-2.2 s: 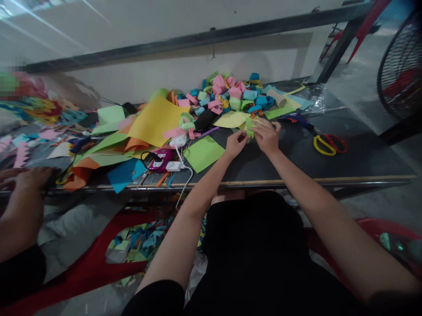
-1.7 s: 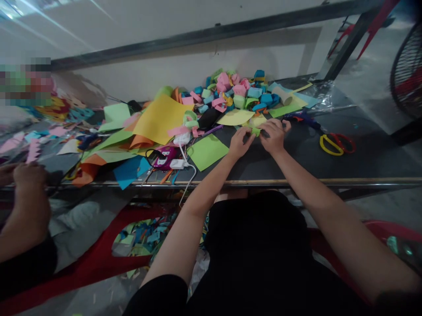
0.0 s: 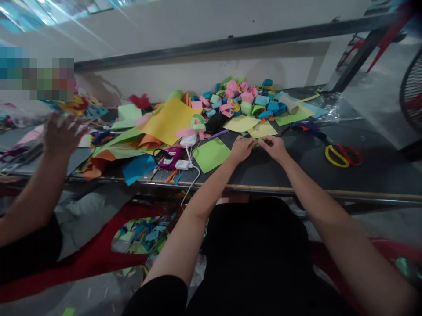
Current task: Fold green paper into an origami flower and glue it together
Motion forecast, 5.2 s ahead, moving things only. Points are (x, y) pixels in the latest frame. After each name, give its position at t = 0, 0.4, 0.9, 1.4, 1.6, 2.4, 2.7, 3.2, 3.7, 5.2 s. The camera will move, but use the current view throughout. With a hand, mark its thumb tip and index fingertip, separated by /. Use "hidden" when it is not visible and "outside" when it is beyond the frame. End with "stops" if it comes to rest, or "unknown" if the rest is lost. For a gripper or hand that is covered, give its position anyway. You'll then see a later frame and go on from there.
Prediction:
left hand: (256, 140)/(254, 143) (256, 139)/(253, 148) (254, 139)/(253, 142) (255, 142)/(252, 140) (249, 136)/(245, 134) (255, 135)/(251, 134) (257, 136)/(254, 131) (257, 133)/(252, 140) stops
right hand: (256, 140)/(260, 143) (259, 136)/(263, 141) (256, 142)/(259, 141) (267, 132)/(268, 134) (272, 129)/(271, 132) (255, 142)/(256, 141) (256, 140)/(258, 141) (255, 139)/(256, 141) (253, 141)/(254, 143) (257, 138)/(257, 141)

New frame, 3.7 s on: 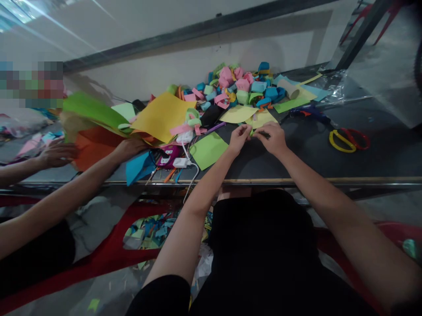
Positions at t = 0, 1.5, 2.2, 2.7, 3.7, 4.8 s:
folded green origami paper: (253, 130) (256, 129) (257, 129) (258, 129) (240, 130) (245, 121)
left hand: (255, 123)/(250, 130) (257, 129)/(253, 132) (256, 132)/(255, 132) (252, 131)/(253, 130) (234, 117)/(237, 117) (249, 124)/(244, 137)
right hand: (252, 132)/(253, 134) (256, 129)/(256, 131) (257, 129)/(257, 130) (257, 127)/(258, 123) (248, 143)/(250, 139) (253, 136)/(255, 140)

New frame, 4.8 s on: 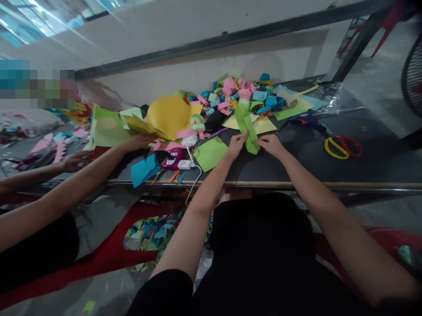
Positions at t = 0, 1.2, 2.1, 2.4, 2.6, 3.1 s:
folded green origami paper: (247, 128) (249, 135) (256, 141) (255, 144) (254, 146) (257, 150)
left hand: (250, 130)/(246, 142) (250, 131)/(247, 138) (255, 132)/(250, 143) (256, 134)/(250, 144) (255, 137)/(253, 143) (243, 147)/(254, 148)
right hand: (254, 142)/(256, 145) (254, 145)/(253, 133) (263, 144)/(257, 141) (266, 146)/(260, 145) (262, 148)/(255, 149) (266, 149)/(262, 151)

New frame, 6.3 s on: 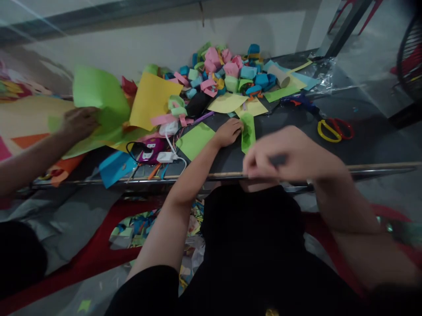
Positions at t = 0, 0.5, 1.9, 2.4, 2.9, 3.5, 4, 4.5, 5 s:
folded green origami paper: (247, 131) (248, 134) (254, 121) (246, 128) (247, 123) (249, 127) (250, 126) (250, 126) (254, 124)
left hand: (242, 129)/(242, 133) (238, 133)/(243, 132) (242, 129)/(244, 133) (238, 130)/(241, 132) (240, 130)/(245, 128) (243, 134)/(244, 134) (243, 130)/(246, 129) (246, 136)/(246, 134) (249, 136)/(248, 141)
right hand: (250, 176)/(265, 182) (256, 139)/(247, 135) unknown

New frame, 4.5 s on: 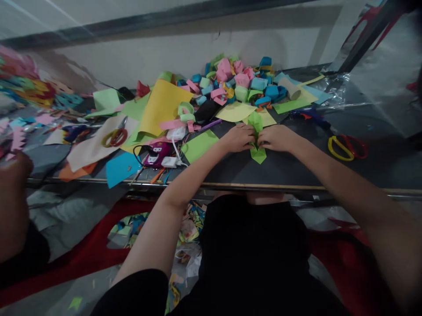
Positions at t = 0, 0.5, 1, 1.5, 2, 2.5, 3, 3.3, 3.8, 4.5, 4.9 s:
left hand: (253, 146)/(252, 144) (256, 147)/(254, 152) (250, 162)/(251, 163) (254, 152)/(255, 143) (255, 153)/(255, 143) (256, 151)/(253, 140) (255, 148)/(252, 145) (255, 143)/(251, 144) (257, 139)/(256, 131) (258, 149)/(254, 150) (255, 149)/(253, 148)
right hand: (260, 144)/(259, 147) (267, 146)/(264, 154) (262, 165)/(259, 162) (260, 154)/(258, 146) (259, 153)/(258, 145) (259, 151)/(259, 141) (258, 154)/(261, 147) (264, 149)/(263, 139) (270, 142)/(263, 139) (262, 146)/(263, 149) (259, 144)/(261, 147)

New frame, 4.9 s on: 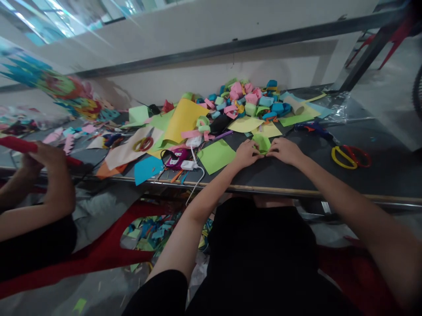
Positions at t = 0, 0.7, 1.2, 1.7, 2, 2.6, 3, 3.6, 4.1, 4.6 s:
right hand: (266, 153)/(268, 155) (263, 157)/(265, 159) (265, 157)/(266, 159) (264, 159)/(265, 161) (263, 161)/(261, 158) (265, 156)/(262, 148) (266, 153)/(263, 152) (265, 153)/(267, 154) (265, 154)/(266, 155) (264, 154)/(263, 154)

